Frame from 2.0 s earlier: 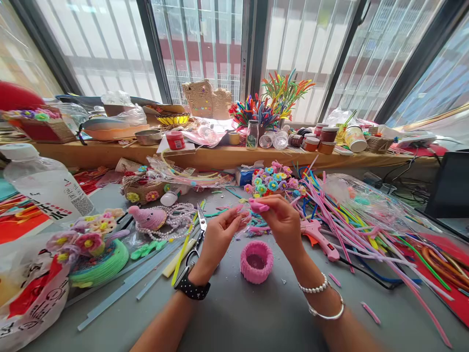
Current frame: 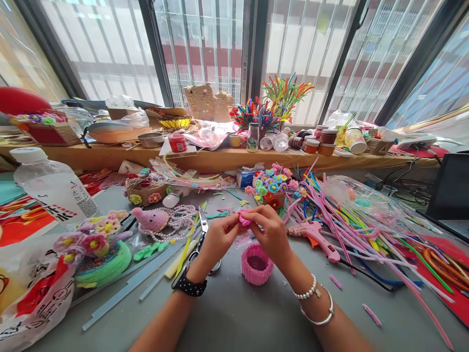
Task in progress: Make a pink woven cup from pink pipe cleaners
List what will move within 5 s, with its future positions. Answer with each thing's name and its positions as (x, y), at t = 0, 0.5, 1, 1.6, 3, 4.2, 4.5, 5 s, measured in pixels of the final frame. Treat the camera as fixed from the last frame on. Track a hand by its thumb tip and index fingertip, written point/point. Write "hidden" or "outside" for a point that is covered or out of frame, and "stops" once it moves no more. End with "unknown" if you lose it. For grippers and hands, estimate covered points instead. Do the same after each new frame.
small pink pipe cleaner piece: (245, 219) (249, 216) (249, 218) (266, 201) (250, 214) (248, 220) (253, 216) (255, 216)
left hand: (247, 222)/(252, 214) (248, 222)/(252, 213) (247, 224)/(252, 216) (236, 214)/(238, 212) (236, 212)/(229, 211) (238, 212)/(232, 211) (238, 213)/(235, 212) (241, 214)/(238, 214)
right hand: (250, 217)/(243, 213) (254, 212)/(249, 210) (254, 212)/(246, 209) (267, 201)/(268, 193) (249, 217)/(243, 208) (241, 226)/(239, 210) (248, 214)/(244, 213) (242, 219)/(245, 217)

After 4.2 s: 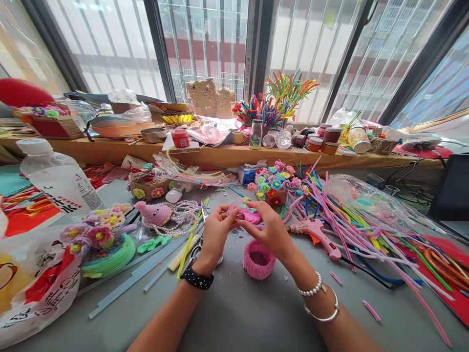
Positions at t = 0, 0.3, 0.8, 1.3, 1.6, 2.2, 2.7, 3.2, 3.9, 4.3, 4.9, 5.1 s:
small pink pipe cleaner piece: (251, 216) (256, 212) (258, 212) (277, 201) (273, 203) (263, 201) (246, 218) (242, 219) (255, 215) (262, 212) (266, 207) (267, 207)
left hand: (241, 208)/(235, 207) (241, 209)/(238, 208) (245, 210)/(241, 211) (240, 206)/(235, 205) (243, 207)/(238, 207) (244, 210)/(236, 207) (242, 209)/(236, 214) (240, 209)/(238, 212) (244, 210)/(242, 212) (244, 211)/(245, 214) (257, 223)/(251, 220) (255, 220)/(251, 218)
right hand: (244, 222)/(242, 206) (251, 210)/(247, 209) (245, 215)/(248, 213) (272, 198)/(267, 192) (266, 200)/(265, 199) (261, 202)/(253, 201) (244, 219)/(241, 216) (242, 220)/(238, 223) (248, 212)/(246, 215) (254, 209)/(252, 211) (260, 204)/(257, 206) (265, 200)/(262, 202)

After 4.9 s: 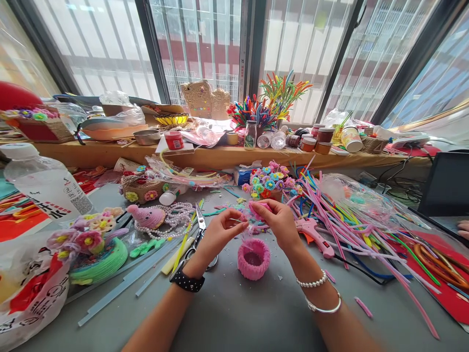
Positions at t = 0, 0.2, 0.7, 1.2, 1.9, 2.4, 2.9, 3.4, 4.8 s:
small pink pipe cleaner piece: (259, 208) (260, 208) (260, 207) (255, 214) (253, 215) (272, 200) (252, 216) (263, 204) (259, 214)
left hand: (250, 224)/(245, 221) (248, 221)/(245, 219) (243, 214)/(242, 216) (240, 214)/(239, 212) (242, 217)/(232, 210) (238, 213)/(228, 206) (240, 216)/(230, 207) (236, 212)/(226, 206) (238, 212)/(224, 204)
right hand: (253, 205)/(251, 207) (257, 201)/(255, 203) (256, 201)/(253, 203) (246, 212)/(244, 210) (245, 211)/(244, 212) (269, 194)/(266, 194) (246, 215)/(240, 214) (261, 200)/(258, 200) (252, 211)/(248, 209)

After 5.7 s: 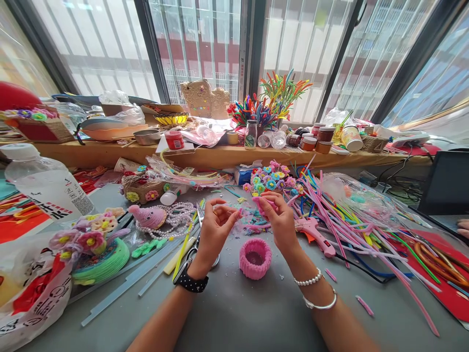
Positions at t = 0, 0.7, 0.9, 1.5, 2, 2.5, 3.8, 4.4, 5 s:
small pink pipe cleaner piece: (264, 204) (271, 209) (270, 206) (266, 212) (265, 213) hidden (263, 216) stops
left hand: (240, 212)/(224, 204) (237, 210)/(225, 203) (240, 211)/(227, 204) (236, 207)/(233, 204) (243, 212)/(233, 202) (241, 212)/(234, 206) (239, 210)/(237, 207) (243, 219)/(248, 211) (245, 221)/(250, 219)
right hand: (262, 200)/(259, 200) (266, 197)/(268, 190) (272, 194)/(269, 190) (249, 210)/(250, 216) (250, 209)/(250, 216) (249, 211)/(250, 221) (247, 214)/(245, 216) (251, 214)/(248, 216) (251, 213)/(251, 216)

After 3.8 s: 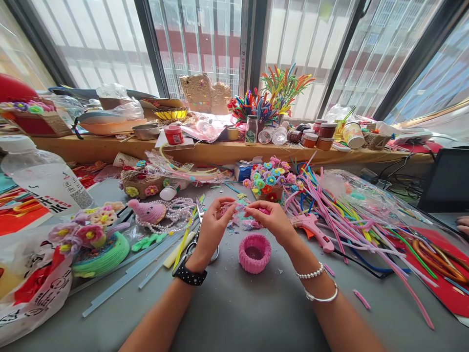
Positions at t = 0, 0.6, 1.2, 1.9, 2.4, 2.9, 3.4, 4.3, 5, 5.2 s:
small pink pipe cleaner piece: (262, 211) (264, 211) (264, 210) (268, 207) (262, 210) (259, 210) (260, 202) (251, 211) stops
left hand: (238, 206)/(236, 202) (243, 215)/(247, 207) (245, 216)/(249, 215) (239, 209)/(235, 204) (238, 208)/(235, 204) (235, 208)/(231, 204) (234, 204)/(227, 201) (240, 208)/(231, 204) (238, 206)/(227, 201) (236, 205)/(226, 201)
right hand: (247, 209)/(245, 211) (250, 210)/(248, 211) (251, 208)/(250, 211) (255, 201)/(254, 204) (249, 206)/(248, 211) (248, 205)/(246, 209) (253, 203)/(257, 191) (248, 212)/(246, 204) (248, 207)/(253, 200) (246, 210)/(247, 204)

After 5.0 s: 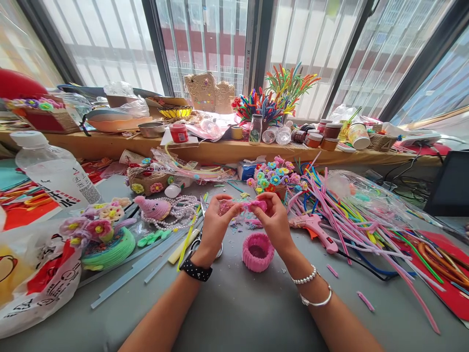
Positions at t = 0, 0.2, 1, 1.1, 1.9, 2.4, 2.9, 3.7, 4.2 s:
small pink pipe cleaner piece: (257, 205) (257, 208) (264, 209) (268, 205) (267, 209) (267, 209) (265, 211) (262, 212) (253, 215)
left hand: (242, 204)/(231, 199) (240, 203)/(230, 199) (239, 204)/(228, 199) (238, 202)/(227, 198) (245, 208)/(237, 202) (245, 211)/(236, 203) (246, 213)/(240, 203) (246, 212)/(237, 206) (247, 212)/(236, 209)
right hand: (252, 206)/(257, 199) (250, 208)/(251, 202) (262, 198)/(260, 200) (269, 192)/(265, 199) (252, 208)/(254, 211) (252, 210)/(255, 214) (252, 212)/(254, 217) (251, 210)/(252, 217) (241, 220)/(250, 218)

